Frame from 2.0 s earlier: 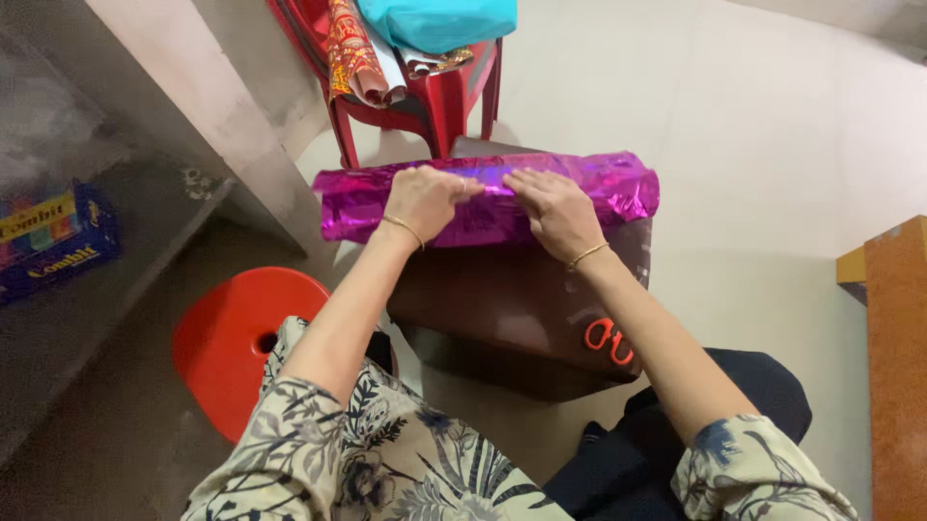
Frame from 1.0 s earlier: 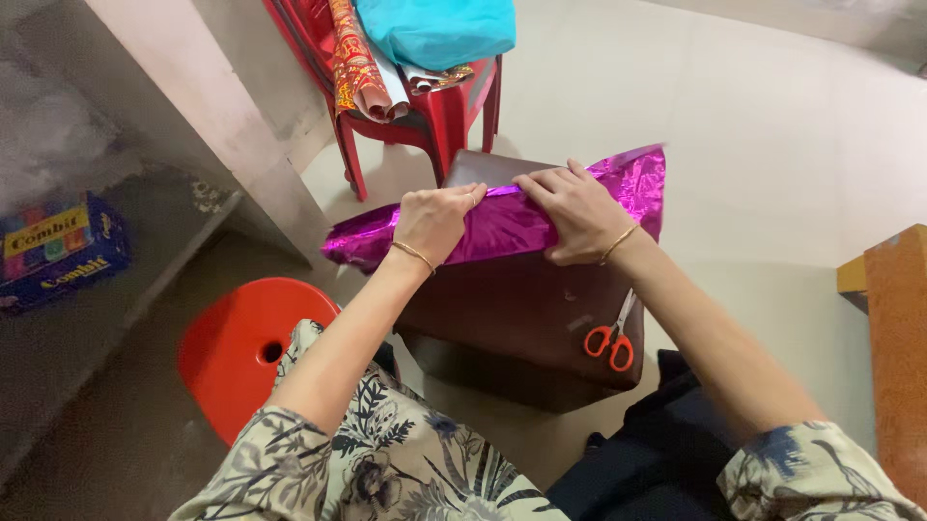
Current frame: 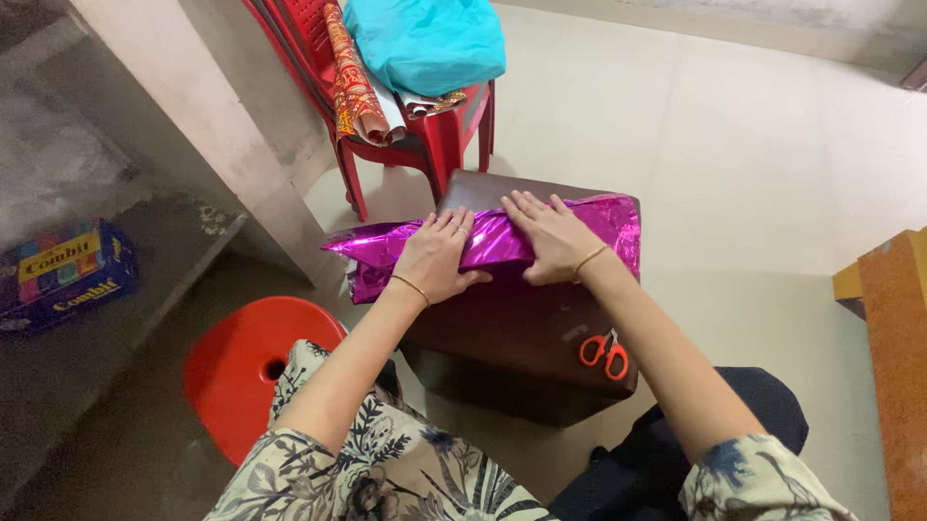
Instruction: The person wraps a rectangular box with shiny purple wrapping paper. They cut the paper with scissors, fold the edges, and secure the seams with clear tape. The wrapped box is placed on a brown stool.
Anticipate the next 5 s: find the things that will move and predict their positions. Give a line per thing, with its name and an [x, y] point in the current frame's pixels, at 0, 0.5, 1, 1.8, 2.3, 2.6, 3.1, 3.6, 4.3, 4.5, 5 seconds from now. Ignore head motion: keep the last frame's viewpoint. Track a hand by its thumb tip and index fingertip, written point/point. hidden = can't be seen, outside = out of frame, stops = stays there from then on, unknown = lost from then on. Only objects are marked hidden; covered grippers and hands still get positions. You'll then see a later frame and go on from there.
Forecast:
piece of clear tape: hidden hidden hidden hidden hidden hidden hidden [612, 238] [641, 237] [636, 215] [567, 211]
left hand: [486, 283]/[465, 212] [482, 272]/[454, 209] [489, 235]/[487, 206] [501, 255]/[480, 208] [496, 253]/[482, 205] [496, 255]/[484, 207] [499, 259]/[485, 212] [499, 261]/[483, 213] [495, 261]/[476, 214] [496, 262]/[475, 215] [495, 266]/[470, 218]
right hand: [530, 273]/[506, 196] [493, 274]/[496, 206] [495, 272]/[498, 207] [626, 215]/[626, 204] [645, 249]/[642, 249] [628, 246]/[622, 249] [609, 234]/[624, 237] [618, 234]/[620, 237] [654, 230]/[646, 233] [654, 208]/[646, 210] [586, 206]/[578, 213]

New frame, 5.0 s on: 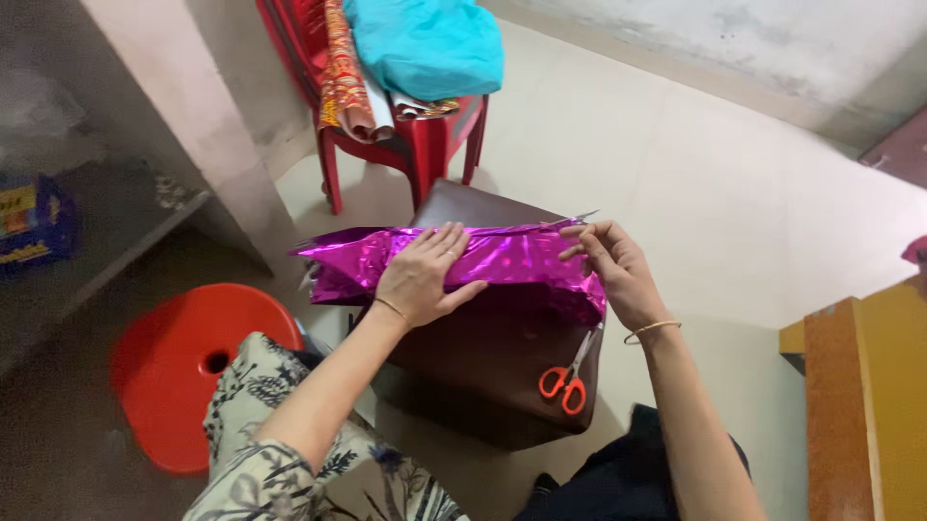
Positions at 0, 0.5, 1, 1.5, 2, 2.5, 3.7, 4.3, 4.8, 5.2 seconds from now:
box wrapped in shiny purple paper: [463, 265] [456, 264] [460, 267] [466, 265] [468, 264] [473, 263] [483, 270] stops
piece of clear tape: [565, 239] [491, 221] [473, 219] [478, 228] [479, 229] [481, 227] [463, 229] stops
left hand: [483, 284]/[463, 229] [487, 289]/[465, 233] [486, 294]/[462, 233] [447, 300]/[435, 231] [449, 301]/[442, 234] [447, 300]/[439, 250] [453, 305]/[444, 254] stops
right hand: [586, 236]/[576, 242] [505, 221]/[502, 219] [481, 215]/[482, 215] [488, 223]/[487, 220] [489, 229]/[489, 222] [492, 230]/[489, 220] [477, 239]/[467, 224] [479, 241]/[473, 227] [481, 239]/[483, 232] [474, 241]/[472, 233]

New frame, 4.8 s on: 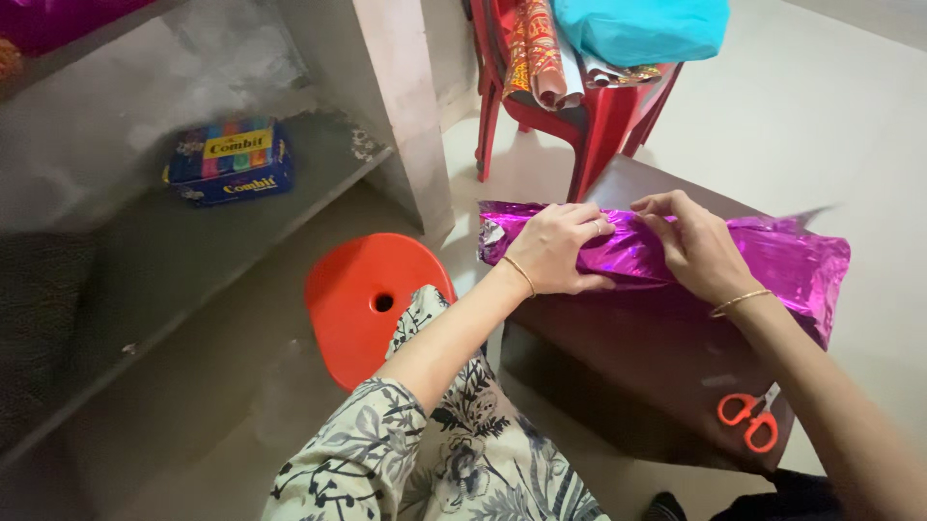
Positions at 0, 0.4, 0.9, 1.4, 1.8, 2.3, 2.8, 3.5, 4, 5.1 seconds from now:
box wrapped in shiny purple paper: [655, 253] [652, 252] [653, 254] [648, 255] [653, 254] [650, 256] [652, 255] [652, 250] [635, 248] [633, 240]
piece of clear tape: [634, 211] [626, 212] [617, 217] [614, 220] [614, 220] hidden hidden hidden hidden hidden
left hand: [609, 288]/[611, 229] [610, 288]/[611, 231] [608, 288]/[609, 230] [605, 286]/[608, 231] [608, 286]/[605, 229] [610, 286]/[606, 231] [606, 287]/[605, 231] [604, 284]/[601, 227] [588, 278]/[586, 224] [645, 300]/[681, 208]
right hand: [649, 220]/[652, 212] [640, 221]/[638, 212] [631, 228]/[630, 219] [626, 237]/[627, 231] [626, 246]/[622, 235] [625, 252]/[616, 223] [626, 228]/[620, 209] [725, 229]/[728, 196] [744, 226]/[748, 213] [755, 240]/[740, 227]

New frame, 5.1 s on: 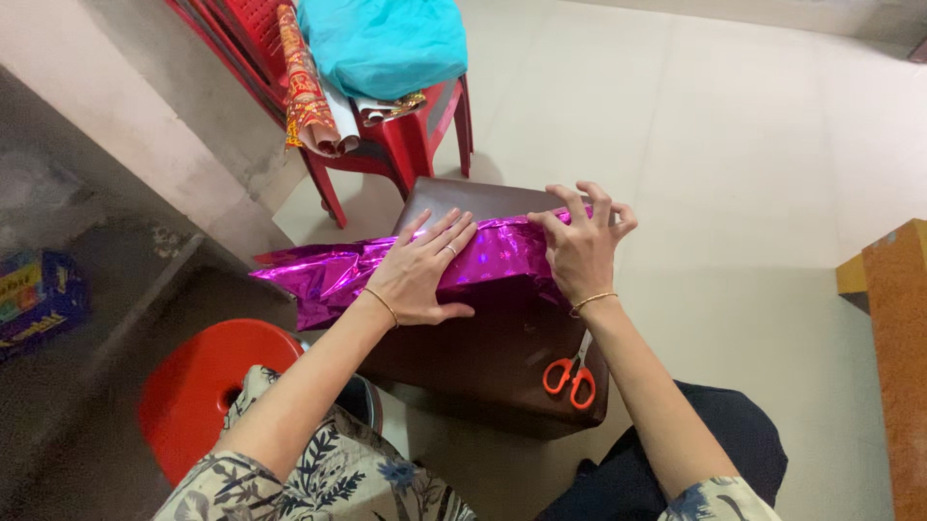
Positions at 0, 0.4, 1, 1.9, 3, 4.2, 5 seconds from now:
box wrapped in shiny purple paper: [446, 263] [446, 267] [445, 265] [445, 265] [447, 267] [433, 269] [426, 282]
piece of clear tape: hidden hidden hidden [591, 296] [591, 295] [614, 250] [498, 226]
left hand: [472, 317]/[473, 224] [469, 309]/[474, 228] [464, 307]/[473, 228] [466, 298]/[473, 224] [467, 300]/[473, 224] [462, 305]/[465, 227] [469, 314]/[469, 237]
right hand: [550, 232]/[533, 225] [543, 235]/[528, 216] [509, 238]/[512, 230] [589, 291]/[602, 303] [597, 297]/[603, 295] [620, 252]/[619, 256] [505, 225]/[505, 218]

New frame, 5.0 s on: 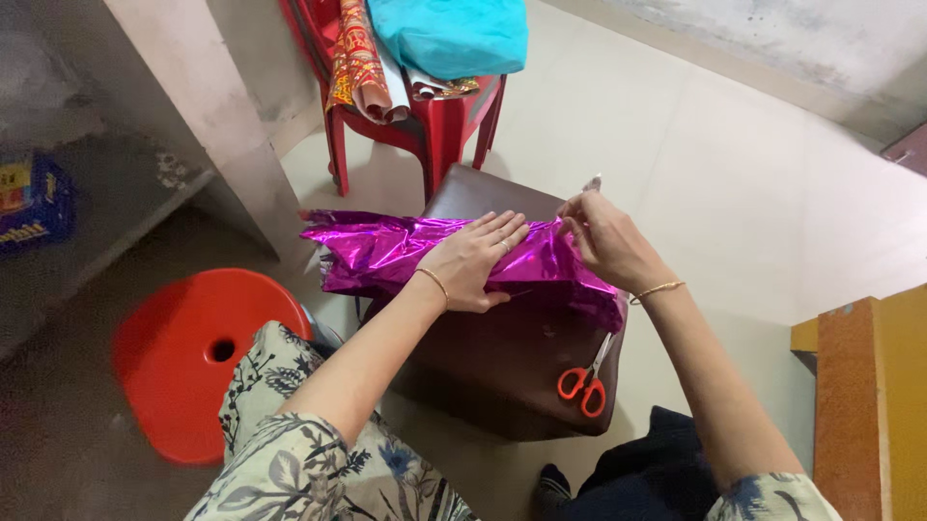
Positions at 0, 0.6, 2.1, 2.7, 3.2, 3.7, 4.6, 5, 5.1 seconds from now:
box wrapped in shiny purple paper: [471, 259] [468, 259] [467, 254] [471, 249] [480, 247] stops
piece of clear tape: [561, 220] [548, 226] [553, 237] hidden hidden hidden hidden hidden hidden
right hand: [569, 222]/[571, 214] [562, 234]/[555, 224] [574, 255]/[556, 241] [534, 260]/[550, 231] [533, 246]/[543, 217] stops

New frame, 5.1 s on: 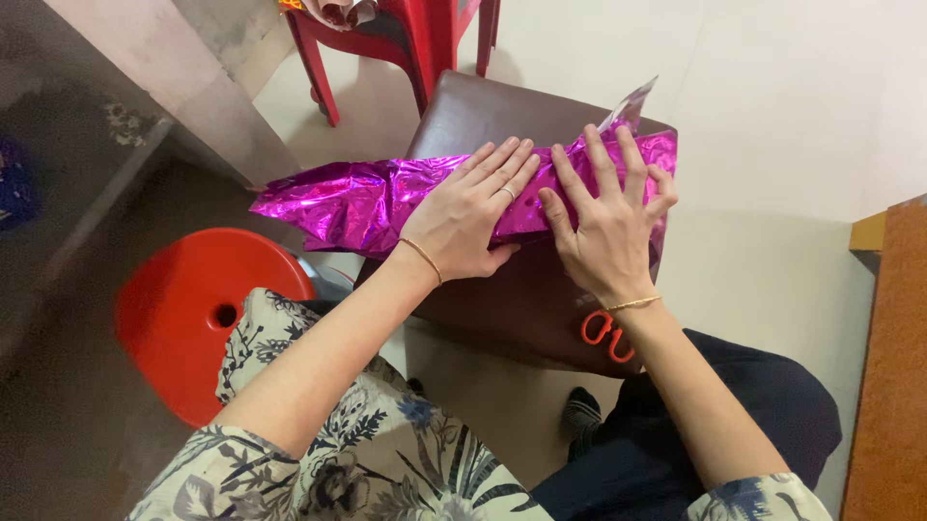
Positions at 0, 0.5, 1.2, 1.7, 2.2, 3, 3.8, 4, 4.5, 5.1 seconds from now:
box wrapped in shiny purple paper: [478, 197] [482, 199] [483, 198] [489, 194] [519, 198] [524, 198] [517, 196] [519, 195] [509, 191] [495, 186]
left hand: [512, 250]/[537, 155] [514, 249]/[537, 156] [513, 251]/[537, 156] [515, 251]/[541, 153] [528, 246]/[554, 155] [528, 247]/[555, 157] [525, 248]/[552, 157] [524, 249]/[553, 156] [523, 244]/[553, 153] [535, 234]/[550, 128]
right hand: [542, 192]/[556, 150] [546, 191]/[557, 150] [540, 193]/[555, 158] [543, 181]/[561, 150] [551, 182]/[568, 149] [560, 185]/[575, 157] [577, 177]/[570, 159] [586, 177]/[574, 159] [572, 186]/[572, 154] [627, 225]/[660, 186]

